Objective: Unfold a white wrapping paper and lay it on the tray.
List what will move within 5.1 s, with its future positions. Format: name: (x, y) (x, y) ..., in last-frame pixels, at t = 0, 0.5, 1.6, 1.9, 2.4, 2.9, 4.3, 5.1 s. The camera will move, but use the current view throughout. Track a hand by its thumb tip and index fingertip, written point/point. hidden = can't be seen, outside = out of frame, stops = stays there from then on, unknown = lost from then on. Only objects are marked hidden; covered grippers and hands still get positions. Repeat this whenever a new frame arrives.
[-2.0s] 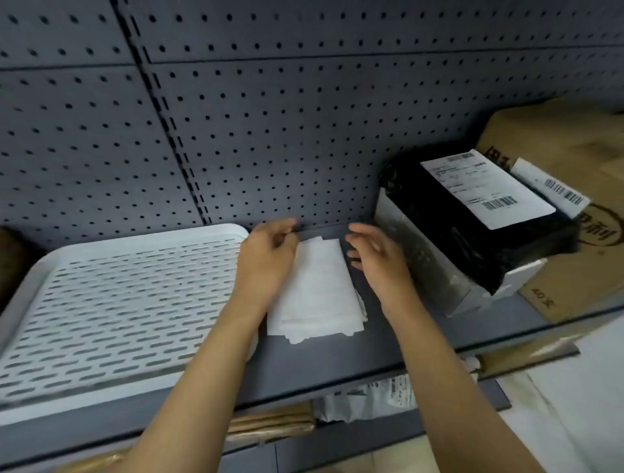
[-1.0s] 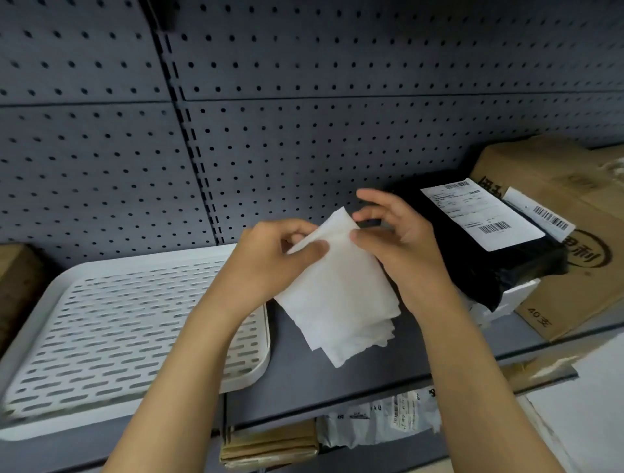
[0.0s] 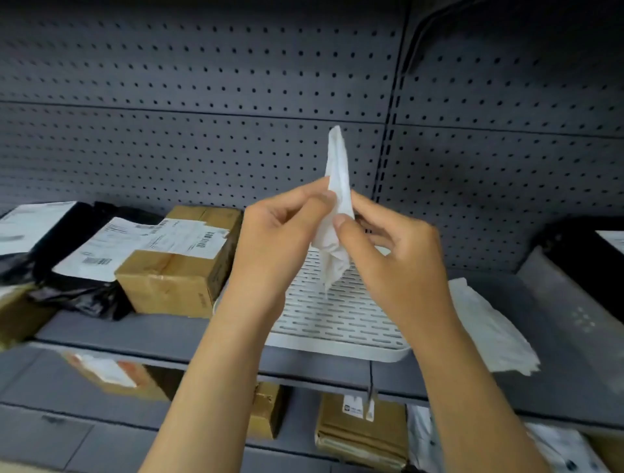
white wrapping paper sheet: (336, 205) (233, 234) (276, 241) (295, 260) (328, 179) (306, 224) (308, 257) (323, 291)
left hand: (323, 202)/(341, 189) (260, 214)/(261, 187) (207, 202)/(222, 188) (295, 205)/(292, 179) (354, 234)/(334, 170) (316, 179)/(352, 197) (213, 174)/(209, 208) (268, 208)/(273, 194)
right hand: (343, 218)/(329, 181) (245, 213)/(254, 234) (372, 169)/(353, 177) (351, 170)/(336, 178) (409, 158)/(404, 143) (322, 188)/(342, 170) (425, 192)/(427, 170) (405, 236)/(407, 219)

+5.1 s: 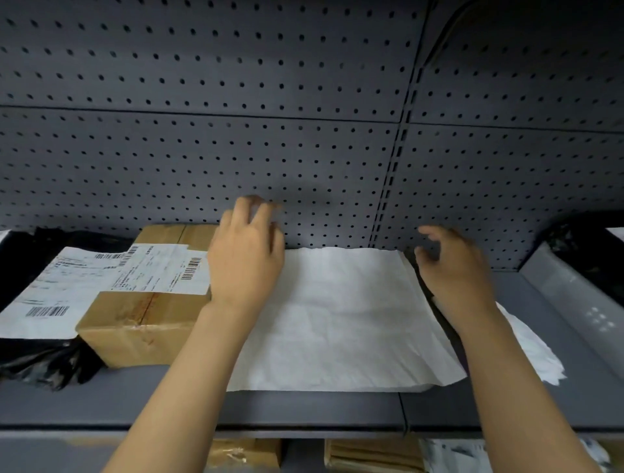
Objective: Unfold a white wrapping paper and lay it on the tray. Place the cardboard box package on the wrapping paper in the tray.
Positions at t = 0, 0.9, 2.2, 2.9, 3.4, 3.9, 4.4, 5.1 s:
white wrapping paper sheet: (341, 320) (330, 318) (270, 328) stops
short taped cardboard box: (156, 293) (156, 293) (156, 293) (156, 293) (156, 293) (159, 294) (106, 218) (129, 187)
left hand: (268, 227)/(271, 209) (300, 287)/(287, 264) outside outside (9, 195)/(35, 188) (122, 244)/(131, 224) (20, 199)/(52, 178) (11, 225)/outside
right hand: (422, 247)/(421, 228) (359, 291)/(363, 266) outside outside (140, 201)/(137, 176) (196, 265)/(221, 244) (158, 212)/(160, 167) (151, 197)/(161, 136)

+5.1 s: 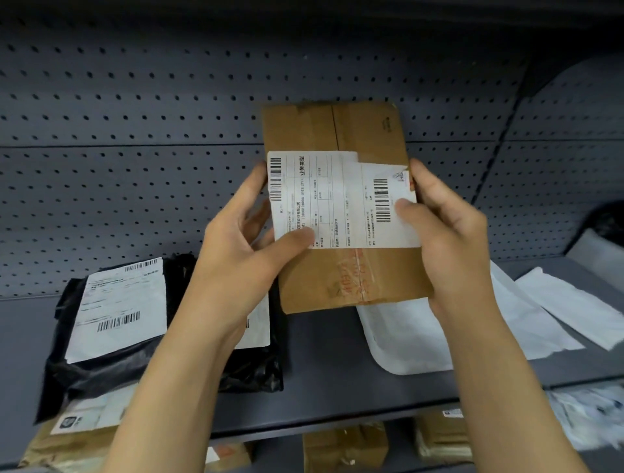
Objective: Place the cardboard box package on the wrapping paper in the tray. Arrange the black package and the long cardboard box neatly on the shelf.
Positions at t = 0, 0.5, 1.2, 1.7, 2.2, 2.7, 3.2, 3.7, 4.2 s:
short taped cardboard box: (346, 205) (446, 226) (445, 285) (440, 282) stops
black plastic package with label: (115, 322) (115, 322) (115, 322) (115, 322) (115, 322) (115, 322) (136, 318) (81, 268) outside
left hand: (307, 239)/(282, 166) (405, 218)/(389, 182) (444, 265)/(441, 248) (436, 242)/(421, 220) (321, 241)/(321, 204) (69, 278)/(77, 243) (76, 320)/(85, 307) outside/(11, 250) outside
right hand: (402, 209)/(408, 162) (498, 213)/(492, 185) (494, 261)/(485, 241) (508, 233)/(502, 214) (389, 232)/(381, 200) (197, 262)/(192, 227) (150, 309)/(161, 276) (89, 253)/(85, 223) outside

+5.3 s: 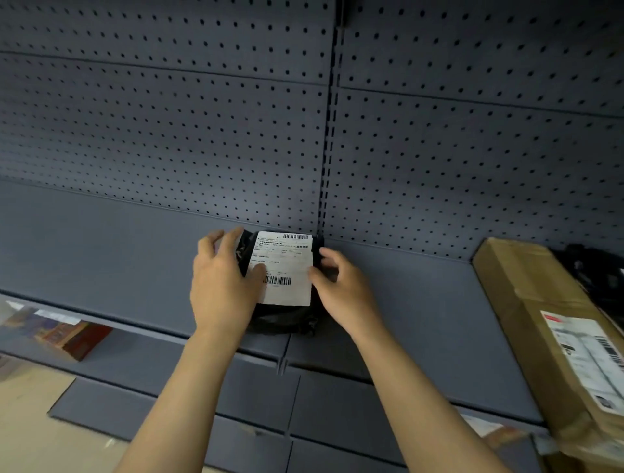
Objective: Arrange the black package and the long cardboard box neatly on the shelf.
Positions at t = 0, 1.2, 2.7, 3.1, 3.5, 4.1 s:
black plastic package with label: (282, 279) (313, 267) stops
long cardboard box: (556, 336) (558, 350) (372, 250) (280, 266) (269, 281) (258, 265)
left hand: (264, 260)/(240, 227) (575, 252)/(559, 227) (356, 205)/(329, 167) (251, 222)/(264, 194) (243, 237)/(245, 222) (334, 162)/(345, 128)
right hand: (310, 265)/(317, 245) outside (426, 220)/(437, 168) (307, 231)/(311, 196) (293, 244)/(287, 228) (396, 203)/(388, 182)

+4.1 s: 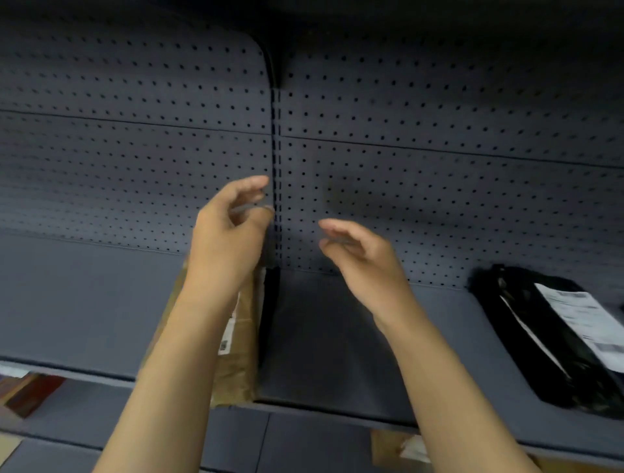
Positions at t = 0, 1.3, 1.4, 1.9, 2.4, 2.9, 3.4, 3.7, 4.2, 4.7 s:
black plastic package with label: (570, 327) (561, 334) (568, 335) (526, 304) (361, 293) (326, 318) stops
black plastic package with label: (531, 356) (531, 356) (531, 356) (531, 356) (531, 356) (531, 356) (531, 356) (531, 356) (531, 356) (552, 344)
left hand: (263, 205)/(270, 177) (580, 328)/(567, 295) (586, 327)/(573, 294) (533, 317)/(522, 265) (345, 292)/(343, 245) (302, 319)/(312, 280) (416, 269)/(409, 235) (525, 278)/(508, 245) (572, 301)/(531, 271) (544, 339)/(541, 326)
right hand: (322, 238)/(315, 219) outside/(616, 314) outside (598, 308)/(579, 268) (398, 294)/(386, 264) (353, 321)/(345, 300) (427, 276)/(417, 261) (564, 284)/(558, 264) outside (603, 347)/(582, 328)

